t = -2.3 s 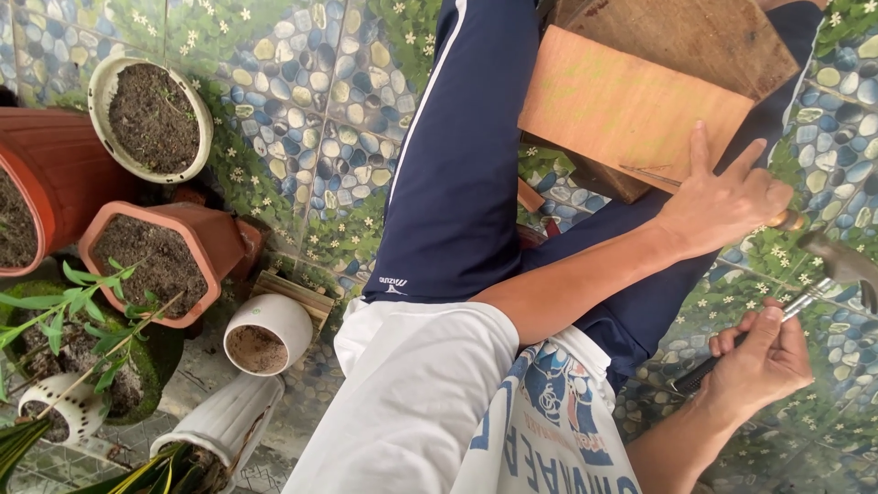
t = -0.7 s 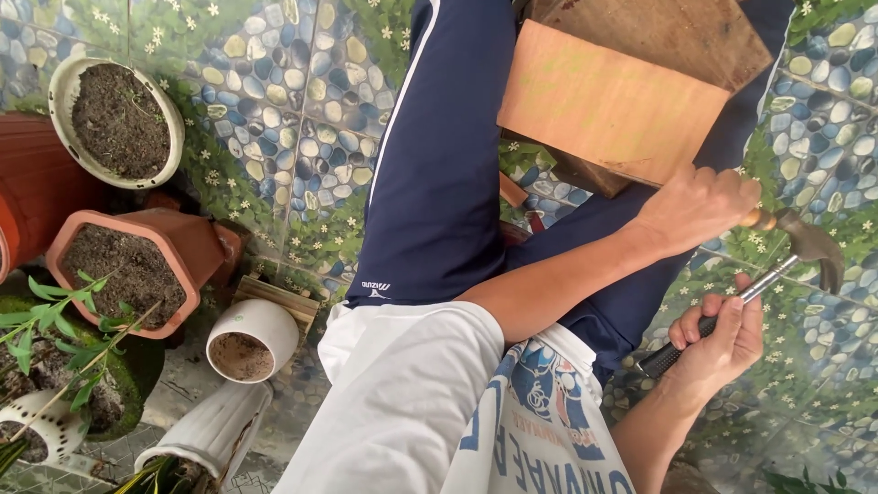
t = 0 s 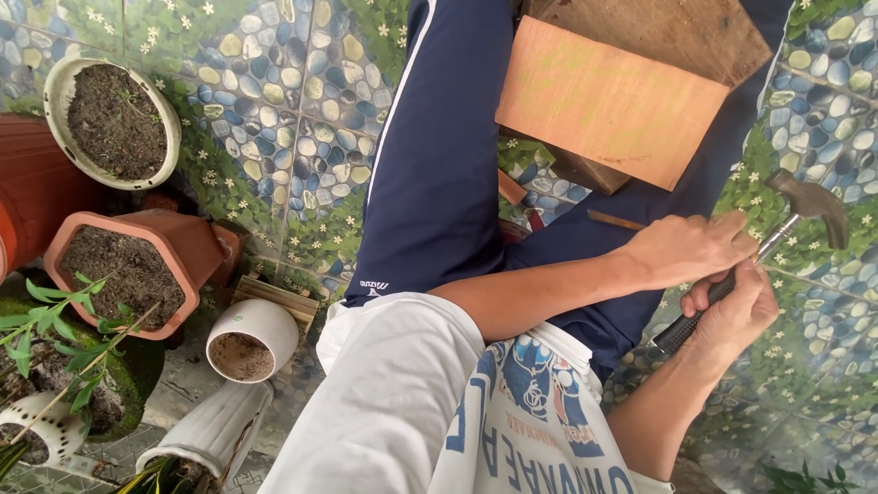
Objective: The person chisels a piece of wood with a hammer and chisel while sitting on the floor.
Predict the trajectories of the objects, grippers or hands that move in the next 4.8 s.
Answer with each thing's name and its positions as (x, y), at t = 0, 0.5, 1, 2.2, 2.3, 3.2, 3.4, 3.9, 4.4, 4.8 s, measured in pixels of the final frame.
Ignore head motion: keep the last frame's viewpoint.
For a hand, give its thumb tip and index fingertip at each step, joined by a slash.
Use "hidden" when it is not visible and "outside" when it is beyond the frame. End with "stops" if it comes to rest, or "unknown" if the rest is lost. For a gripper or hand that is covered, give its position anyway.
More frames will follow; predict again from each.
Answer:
claw hammer with black grip: (768, 247) (783, 247) (776, 243) (777, 237) (784, 244) (810, 299) (829, 317) (828, 320) (798, 278) (798, 252)
chisel with wooden handle: (672, 239) (688, 218) (691, 206) (690, 202) (697, 199) (721, 167) (719, 150) (667, 162) (720, 205) (718, 216)
left hand: (721, 240)/(730, 244) (745, 220)/(738, 227) (726, 217)/(720, 230) (738, 207)/(724, 211) (751, 196)/(739, 199) (787, 185)/(766, 169) (776, 151)/(764, 157) (737, 145)/(699, 175) (790, 197)/(792, 194) (795, 238)/(770, 224)
right hand: (746, 261)/(716, 287) (762, 259)/(726, 273) (752, 254)/(722, 264) (757, 246)/(722, 258) (773, 250)/(737, 259) (835, 283)/(804, 273) (874, 292)/(832, 296) (871, 288)/(838, 299) (820, 283)/(758, 279) (787, 255)/(746, 276)

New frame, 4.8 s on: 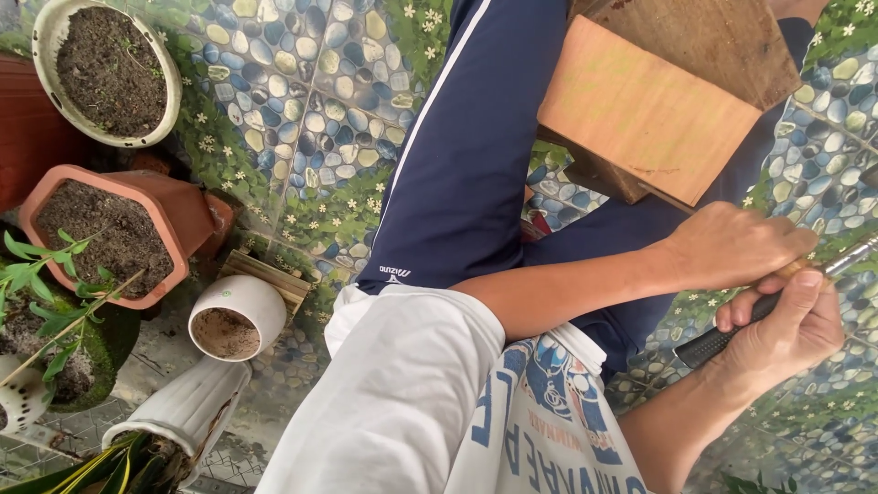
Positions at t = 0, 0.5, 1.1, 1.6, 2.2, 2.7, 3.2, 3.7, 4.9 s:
claw hammer with black grip: (820, 274) (820, 258) (823, 243) (827, 233) (816, 306) (804, 364) (810, 397) (802, 345) (800, 329)
chisel with wooden handle: (734, 233) (732, 218) (731, 206) (732, 200) (738, 192) (734, 191) (733, 183) (735, 185) (727, 252)
left hand: (809, 260)/(784, 245) (805, 242)/(775, 230) (801, 223)/(776, 216) (809, 218)/(776, 211) (777, 208)/(784, 205) (781, 213)/(772, 207) (779, 196)/(770, 192) (777, 200)/(766, 194) (789, 264)/(822, 270)
right hand: (813, 277)/(764, 293) (816, 255)/(766, 267) (820, 237)/(770, 248) (826, 222)/(776, 250) (861, 270)/(838, 258) (852, 319)/(824, 309) (868, 351)/(838, 354) (834, 313)/(813, 300) (786, 336)/(747, 355)

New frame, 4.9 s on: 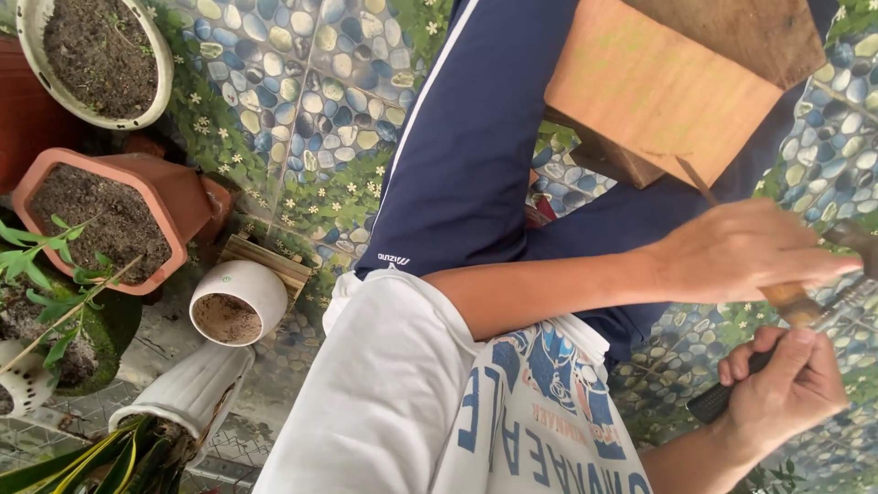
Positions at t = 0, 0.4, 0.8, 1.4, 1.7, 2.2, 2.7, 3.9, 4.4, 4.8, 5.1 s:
claw hammer with black grip: (820, 321) (790, 307) (796, 303) (792, 303) (788, 304) (781, 301) (777, 298) (711, 426) (759, 414) (785, 411) (817, 409)
chisel with wooden handle: (746, 240) (707, 223) (695, 216) (669, 227) (665, 224) (665, 231) (666, 228) (698, 228) (704, 219) (709, 212) (711, 210)
left hand: (811, 253)/(850, 260) (790, 257)/(767, 256) (779, 252)/(743, 250) (736, 264)/(720, 265) (729, 257)/(712, 258) (716, 252)/(724, 270) (731, 266)/(711, 265) (777, 260)/(730, 262) (787, 239)/(732, 248) (789, 236)/(734, 249) (780, 221)/(765, 239)
right hand: (805, 328)/(762, 347) (770, 322)/(737, 315) (774, 319)/(744, 310) (769, 318)/(740, 311) (769, 317)/(741, 309) (762, 315)/(732, 308) (758, 313)/(730, 305) (702, 421)/(655, 436) (732, 408)/(718, 386) (750, 400)/(739, 394) (791, 413)/(765, 387)

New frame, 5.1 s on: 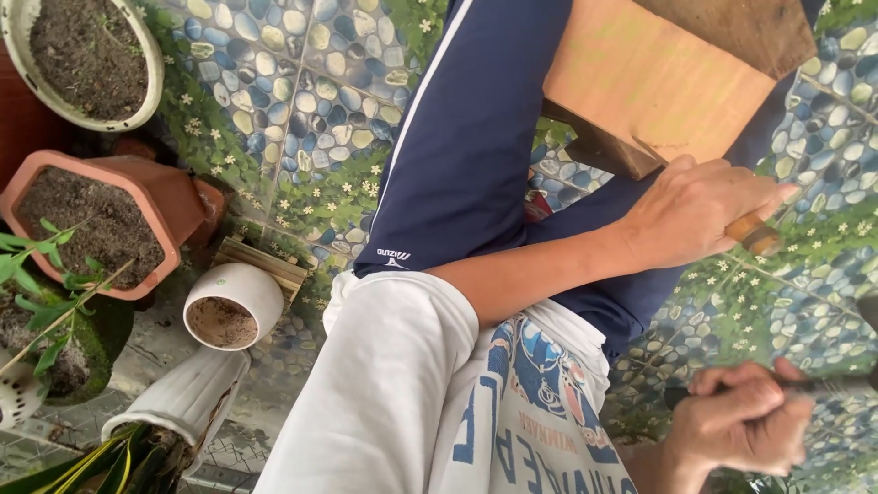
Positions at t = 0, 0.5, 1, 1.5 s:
claw hammer with black grip: (809, 387) (801, 344) (781, 336) (793, 344)
chisel with wooden handle: (702, 193) (703, 191) (712, 190) (723, 241)
light orange wood block: (656, 80) (656, 80) (656, 80) (678, 96)
left hand: (770, 202)/(756, 220) (761, 202)/(797, 195) (782, 209)/(768, 210) (786, 267)/(812, 277)
right hand: (784, 391)/(759, 368) (783, 351)/(718, 358) (751, 348)/(732, 330) (773, 345)/(727, 353)

